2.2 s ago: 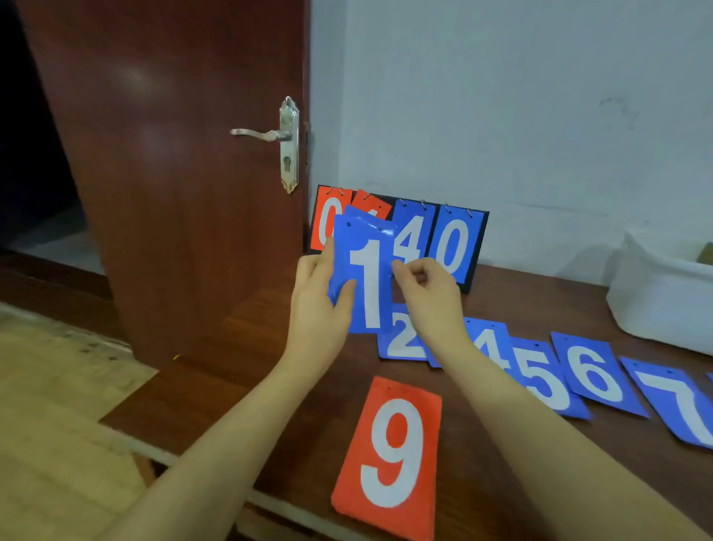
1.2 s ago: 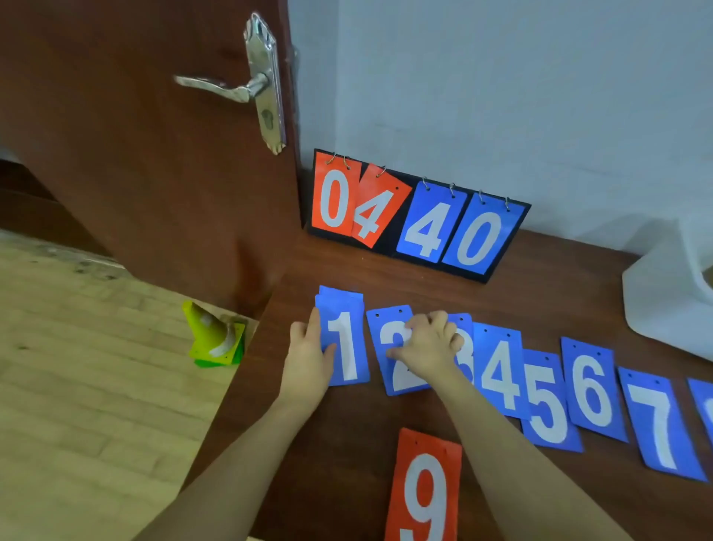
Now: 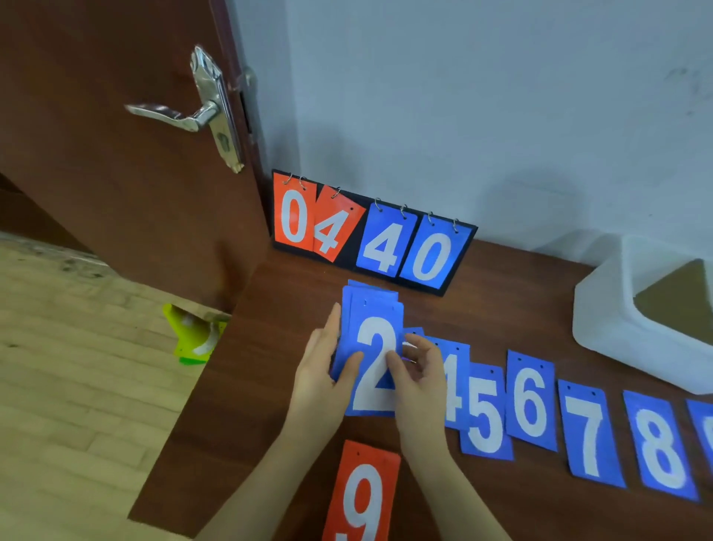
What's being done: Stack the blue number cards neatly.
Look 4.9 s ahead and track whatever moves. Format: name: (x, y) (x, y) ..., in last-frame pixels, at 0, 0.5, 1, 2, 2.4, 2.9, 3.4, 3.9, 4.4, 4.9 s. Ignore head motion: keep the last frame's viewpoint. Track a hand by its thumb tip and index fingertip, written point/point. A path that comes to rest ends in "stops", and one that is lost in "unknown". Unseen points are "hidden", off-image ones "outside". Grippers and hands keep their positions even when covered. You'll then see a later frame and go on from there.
stack of blue number cards: (365, 340) (342, 343) (315, 339) (376, 331) (367, 314) (360, 320) (410, 348) (406, 343) (413, 350) (477, 348)
blue number 2 card: (374, 357) (341, 349) (315, 345) hidden hidden hidden hidden hidden hidden hidden
blue number 3 card: (413, 338) (383, 370) (378, 366) (375, 344) (362, 328) (357, 333) hidden hidden hidden hidden
blue number 4 card: (449, 382) (451, 365) (449, 354) (451, 367) (422, 374) (427, 344) (409, 354) (403, 348) (411, 357) hidden
blue number 5 card: (486, 412) (486, 412) (486, 412) (486, 412) (486, 412) (486, 412) (479, 402) (446, 406) (460, 354) (469, 354)
left hand: (362, 347)/(336, 299) (332, 345)/(306, 315) (306, 340)/(284, 312) (370, 331)/(350, 296) (362, 313)/(340, 283) (358, 322)/(336, 290) (398, 338)/(384, 303) (395, 334)/(380, 302) (403, 341)/(394, 307) (465, 340)/(444, 304)
right hand: (390, 348)/(401, 334) (386, 385)/(392, 364) (393, 346)/(394, 335) (444, 356)/(455, 353) (424, 384)/(456, 380) (446, 359)/(457, 351) (476, 396)/(482, 391) (450, 412)/(485, 407) (481, 370)/(497, 361) (539, 396)/(548, 401)

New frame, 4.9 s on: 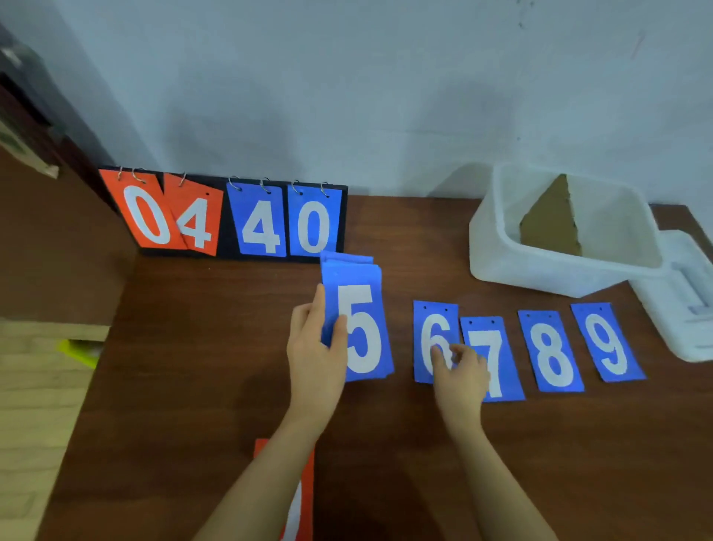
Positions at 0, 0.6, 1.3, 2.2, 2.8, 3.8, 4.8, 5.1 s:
stack of blue number cards: (355, 318) (379, 337) (409, 334) (388, 331) (474, 318) (558, 323) (553, 341) (573, 350)
blue number 5 card: (358, 323) (385, 342) hidden hidden hidden hidden hidden hidden
blue number 6 card: (436, 341) (426, 342) (410, 338) (387, 335) hidden hidden hidden hidden
blue number 7 card: (491, 358) (500, 355) (482, 338) (457, 333) (473, 321) (555, 326) hidden hidden
blue number 8 card: (550, 350) (550, 350) (550, 350) (550, 350) (550, 350) (597, 315) (550, 345) (553, 350)
blue number 9 card: (607, 341) (607, 341) (607, 341) (607, 341) (607, 341) (607, 341) (604, 332) (573, 350)
left hand: (341, 314)/(316, 281) (366, 338)/(341, 308) (394, 335)/(373, 302) (377, 331)/(355, 302) (458, 316)/(438, 278) (548, 325)/(523, 291) (545, 342)/(515, 312) (559, 350)/(533, 320)
right hand: (436, 343)/(449, 345) (430, 355)/(448, 333) (433, 335)/(436, 329) (482, 333)/(488, 325) (525, 329)/(528, 315) (622, 320)/(632, 306) (633, 347)/(640, 335) (599, 365)/(605, 341)

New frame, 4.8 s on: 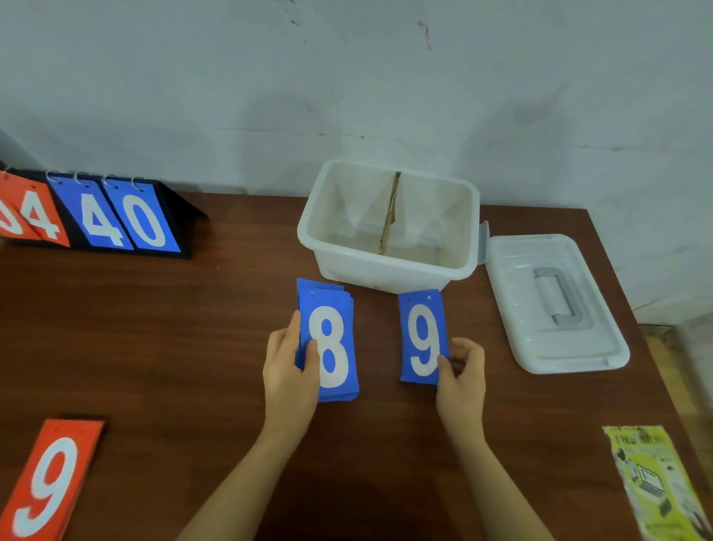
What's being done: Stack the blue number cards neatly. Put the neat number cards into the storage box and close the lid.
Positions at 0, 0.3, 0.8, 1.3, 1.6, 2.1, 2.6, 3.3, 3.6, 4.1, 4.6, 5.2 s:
stack of blue number cards: (328, 340) (349, 350) (367, 356) (370, 359) (348, 359) (364, 360) (360, 364) (319, 273) (326, 195) (348, 213) (355, 241) (353, 230)
blue number 9 card: (423, 337) (360, 351) (367, 360) (370, 363) (348, 362) (364, 360) (360, 364) (319, 273) (325, 195) (348, 212) (354, 241) (353, 230)
left hand: (313, 340)/(292, 309) (327, 350)/(310, 317) (348, 381)/(352, 343) (350, 370)/(350, 345) (323, 352)/(316, 330) (328, 356)/(331, 341) (343, 375)/(354, 335) (298, 261)/(289, 211) (305, 151)/(308, 108) (336, 174)/(349, 154) (347, 209)/(349, 206) (219, 251)/(223, 231)
right hand: (440, 353)/(451, 341) (378, 368)/(391, 344) (380, 341)/(395, 313) (385, 342)/(385, 343) (387, 339)/(375, 342) (397, 364)/(395, 342) (389, 357)/(382, 338) (355, 241)/(349, 223) (368, 160)/(356, 138) (380, 177)/(373, 178) (374, 204)/(370, 207) (273, 248)/(275, 241)

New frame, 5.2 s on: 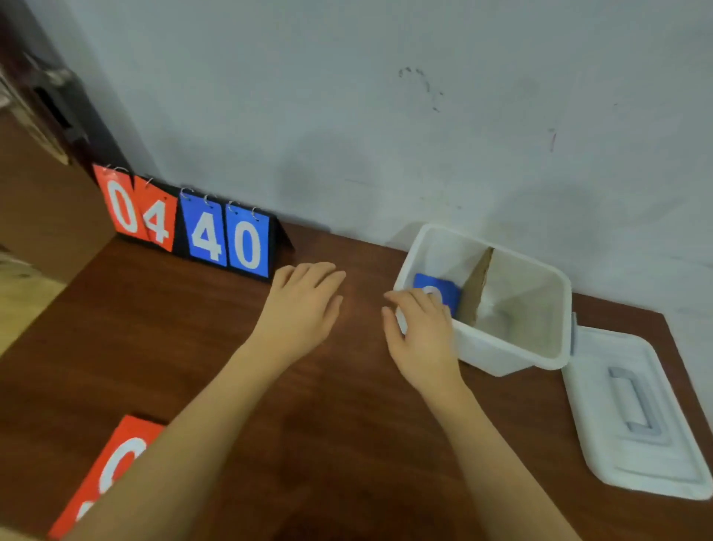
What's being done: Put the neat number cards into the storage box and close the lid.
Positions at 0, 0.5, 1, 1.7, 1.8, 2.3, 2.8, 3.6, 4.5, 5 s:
stack of red number cards: (109, 474) (109, 474) (111, 492) (114, 490) (112, 489) (238, 401) (512, 321) (499, 332) (505, 328) (505, 328)
white box lid with gray handle: (635, 407) (635, 407) (635, 407) (635, 407) (635, 407) (635, 407) (635, 407) (635, 407) (620, 407) (613, 411)
left hand: (335, 298)/(337, 278) (137, 431)/(150, 400) (126, 441)/(146, 406) (127, 439)/(148, 416) (125, 440)/(147, 414) (238, 365)/(261, 335) (514, 280)/(521, 268) (517, 295)/(512, 299) (656, 395)/(648, 370) (637, 441)/(614, 409)
right hand: (386, 307)/(384, 298) (172, 430)/(184, 414) (154, 442)/(166, 425) (151, 441)/(152, 431) (150, 442)/(142, 430) (270, 375)/(265, 358) (555, 301)/(549, 283) (544, 308)/(524, 307) (655, 429)/(668, 423) (671, 466)/(701, 450)

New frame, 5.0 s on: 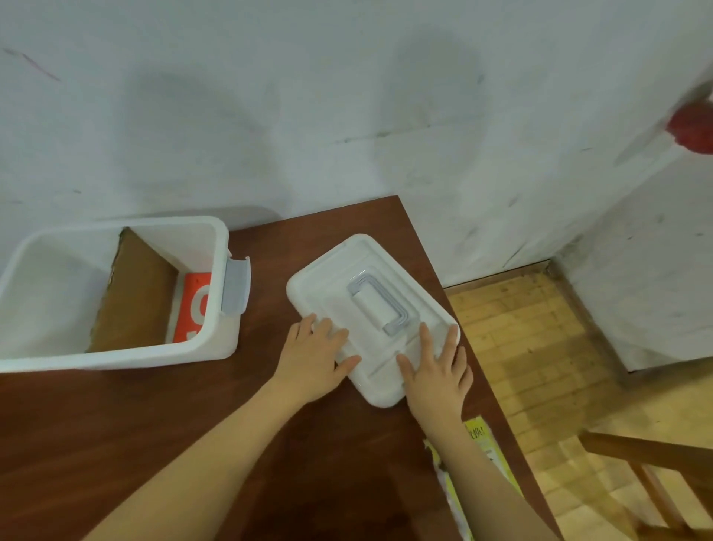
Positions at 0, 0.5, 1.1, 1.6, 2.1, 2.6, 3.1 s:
white box lid with gray handle: (373, 316) (381, 316) (354, 254) (160, 278) (158, 274) (160, 262) (156, 262)
left hand: (357, 352)/(347, 325) (348, 297)/(333, 263) (301, 264)/(265, 214) (54, 315)/(10, 277) (38, 305)/(11, 265) (38, 290)/(18, 255) (26, 299)/(31, 260)
right hand: (401, 353)/(426, 322) (413, 350)/(431, 327) (399, 290)/(410, 260) (164, 290)/(184, 267) (158, 286)/(166, 257) (165, 258)/(176, 236) (151, 266)/(168, 232)

